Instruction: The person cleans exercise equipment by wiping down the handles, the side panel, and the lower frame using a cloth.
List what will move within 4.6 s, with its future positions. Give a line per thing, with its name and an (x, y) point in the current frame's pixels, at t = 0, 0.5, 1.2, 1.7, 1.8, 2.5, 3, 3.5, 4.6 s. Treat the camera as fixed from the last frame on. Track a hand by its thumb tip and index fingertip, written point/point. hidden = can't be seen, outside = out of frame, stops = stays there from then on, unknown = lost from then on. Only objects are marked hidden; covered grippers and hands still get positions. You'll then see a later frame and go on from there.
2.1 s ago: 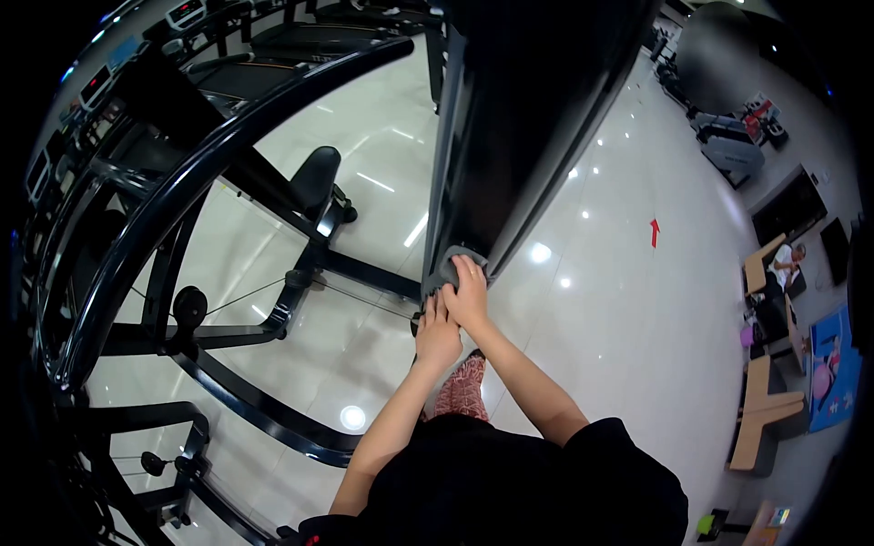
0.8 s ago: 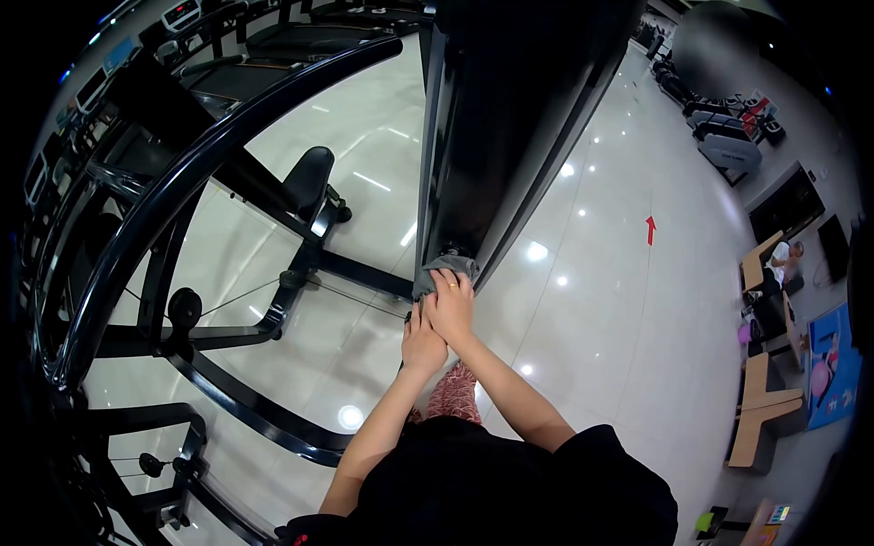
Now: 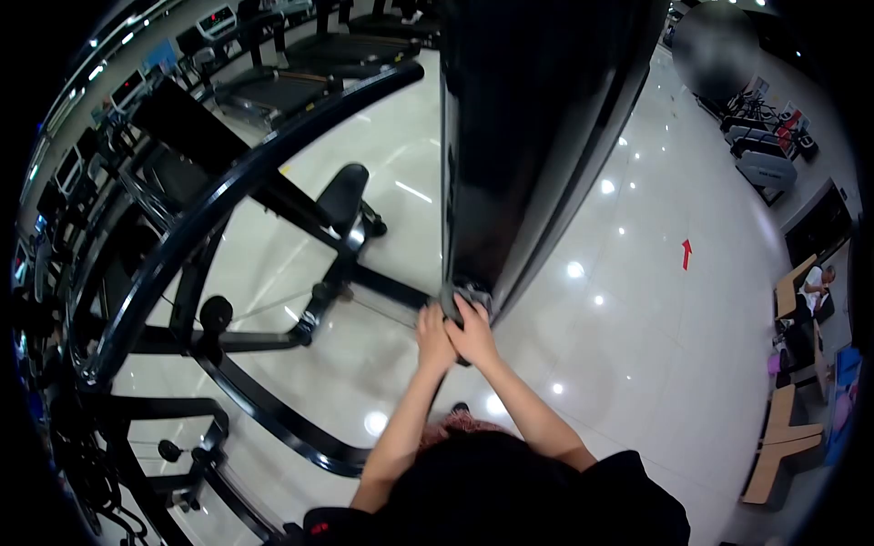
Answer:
gray cloth: (459, 300) (471, 308) (477, 313) (471, 322) (470, 319) (462, 319) (460, 316) (471, 316) (472, 321)
left hand: (456, 326)/(442, 300) (461, 307)/(449, 292) (456, 300)/(454, 291) (451, 304)/(446, 297) (449, 288)/(444, 288) (451, 298)/(445, 285) (442, 288)/(436, 281) (461, 288)/(456, 281) (470, 299)/(460, 301)
right hand: (453, 321)/(458, 297) (465, 352)/(465, 319) (455, 350)/(460, 320) (452, 365)/(452, 340) (452, 369)/(447, 353) (438, 373)/(433, 364) (445, 370)/(438, 360) (447, 367)/(441, 357) (426, 375)/(422, 362)

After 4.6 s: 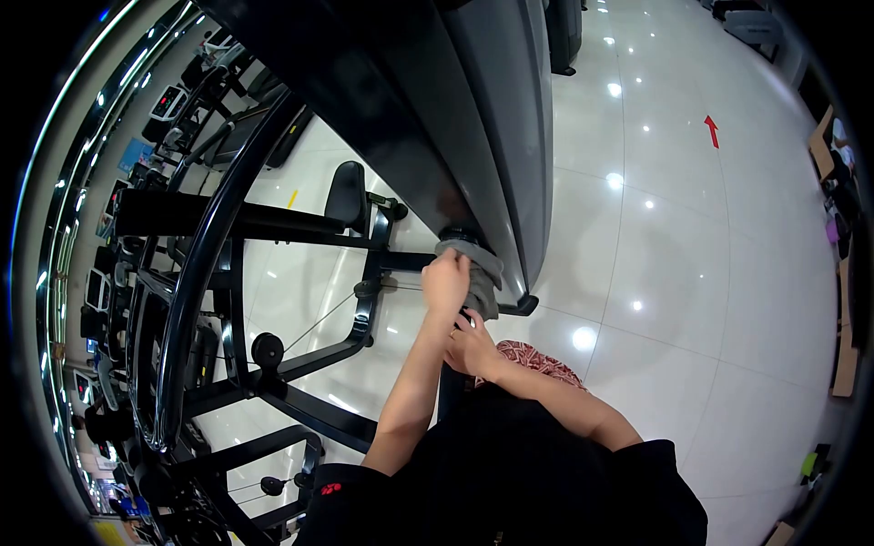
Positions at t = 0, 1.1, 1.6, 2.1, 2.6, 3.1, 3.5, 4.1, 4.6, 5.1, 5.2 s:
left hand: (465, 256)/(457, 261) (461, 256)/(447, 255) (442, 250)/(444, 252) (458, 249)/(449, 251) (440, 242)/(448, 251) (459, 239)/(448, 250) (473, 252)/(451, 253) (484, 257)/(442, 248) (472, 243)/(436, 243) (483, 257)/(444, 253) (484, 257)/(444, 253)

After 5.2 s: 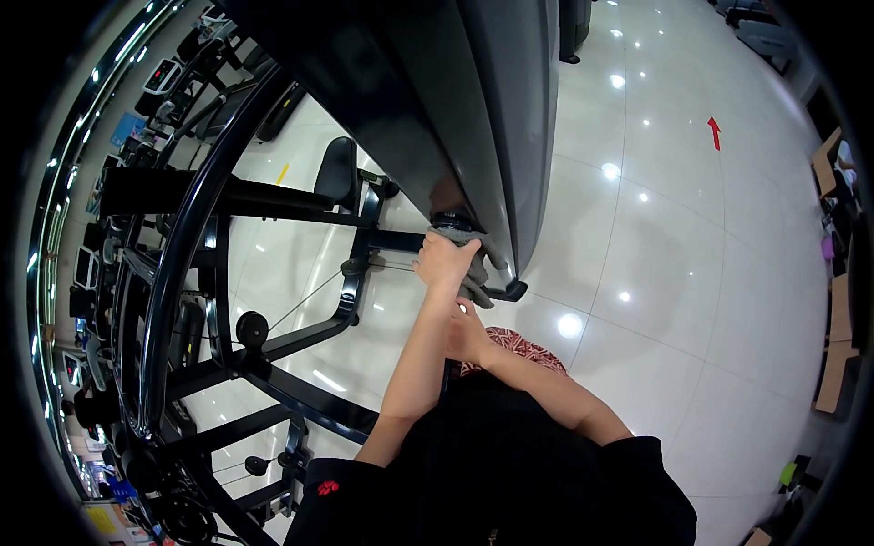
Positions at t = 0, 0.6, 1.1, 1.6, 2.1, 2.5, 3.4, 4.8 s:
gray cloth: (477, 265) (469, 256) (460, 256) (463, 259) (454, 238) (471, 256) stops
left hand: (477, 244)/(435, 238) (463, 234)/(434, 241) (453, 230)/(427, 236) (463, 236)/(439, 239) (479, 256)/(446, 225) (467, 245)/(431, 223) (446, 230)/(433, 239) (449, 225)/(433, 239)

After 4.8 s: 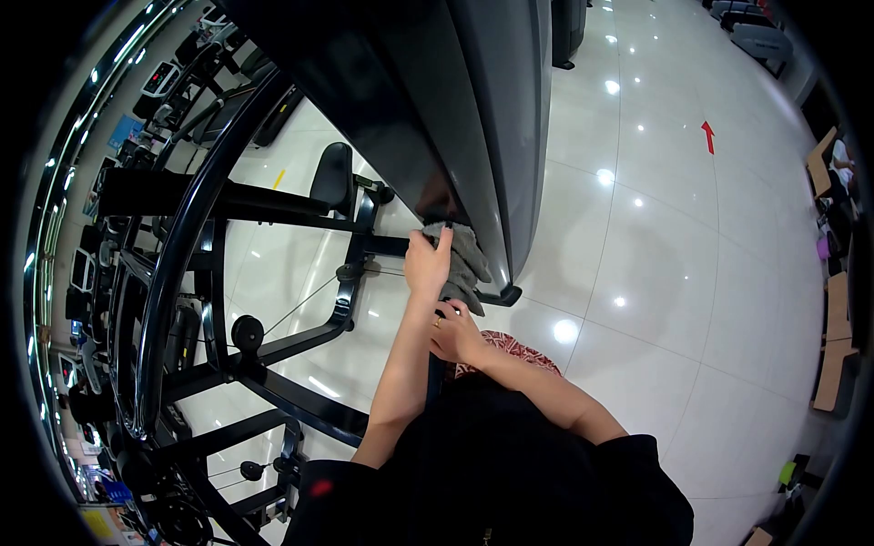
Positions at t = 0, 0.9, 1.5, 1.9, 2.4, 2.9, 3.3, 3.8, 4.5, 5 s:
left hand: (443, 228)/(427, 242) (449, 247)/(432, 250) (465, 252)/(430, 241) (485, 264)/(440, 244) (487, 266)/(443, 245) (469, 244)/(433, 248) (453, 241)/(436, 248) (440, 239)/(433, 253) (458, 242)/(445, 245) (449, 243)/(444, 247)

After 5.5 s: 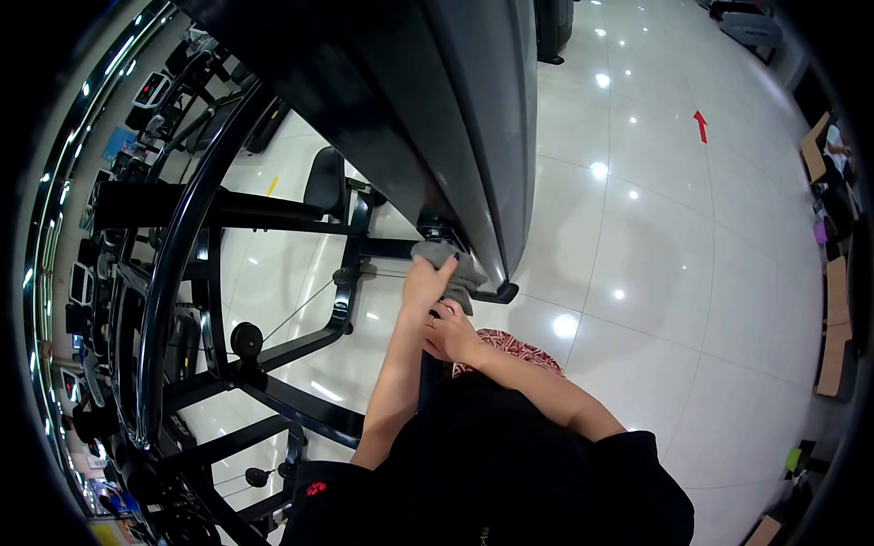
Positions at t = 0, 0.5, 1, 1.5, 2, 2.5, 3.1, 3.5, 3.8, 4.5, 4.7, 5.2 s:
gray cloth: (453, 273) (442, 252) (445, 250) (443, 259) (443, 248) (446, 238) (446, 266) (443, 270) (443, 271) (439, 309) (437, 329) (437, 378)
left hand: (453, 260)/(423, 257) (482, 272)/(453, 254) (479, 271)/(451, 254) (458, 255)/(435, 242) (442, 246)/(443, 247) (439, 247)/(433, 235) (450, 247)/(438, 246) (447, 241)/(448, 238) (442, 241)/(456, 251) (434, 292)/(451, 299) (431, 319)/(449, 323) (431, 372)/(447, 372)
right hand: (423, 342)/(416, 329) (424, 340)/(421, 332) (423, 338)/(424, 331) (448, 280)/(461, 259) (429, 264)/(445, 247) (443, 255)/(461, 234) (452, 262)/(471, 245) (448, 251)/(457, 247) (441, 250)/(451, 252) (434, 299)/(450, 287) (432, 323)/(449, 307) (427, 378)/(444, 362)

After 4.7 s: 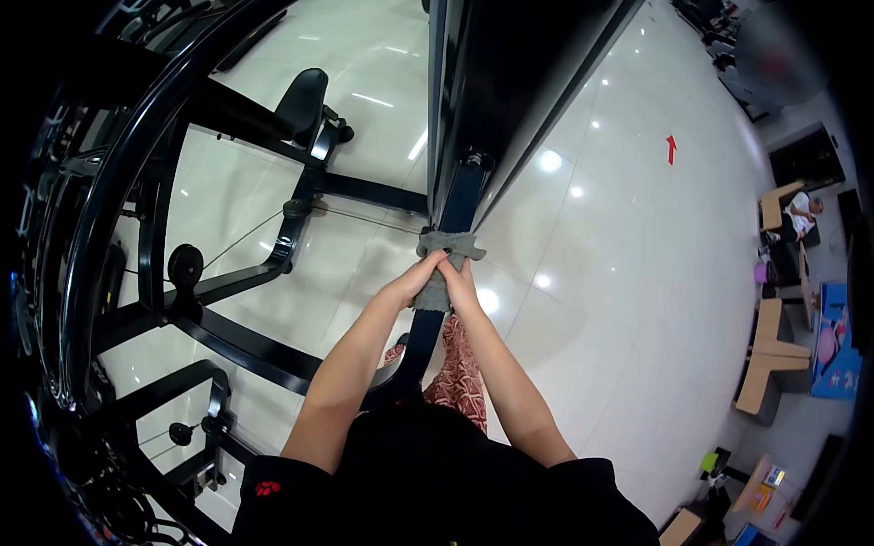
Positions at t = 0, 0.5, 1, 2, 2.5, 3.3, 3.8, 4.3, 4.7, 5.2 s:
gray cloth: (441, 265) (428, 319) (434, 299) (459, 205) (460, 208) (459, 211) (460, 213) (448, 250) (439, 285) (424, 323)
left hand: (445, 250)/(450, 261) (426, 311)/(434, 315) (441, 294)/(448, 283) (474, 193)/(461, 189) (477, 200)/(471, 191) (483, 199)/(476, 197) (480, 205)/(472, 209) (462, 247)/(461, 250) (452, 284)/(454, 277) (438, 333)/(439, 311)
right hand: (440, 256)/(452, 244) (422, 318)/(436, 303) (431, 302)/(438, 295) (473, 179)/(475, 187) (472, 178)/(471, 185) (463, 170)/(461, 183) (461, 176)/(463, 192) (444, 216)/(445, 222) (435, 255)/(433, 256) (425, 307)/(421, 300)

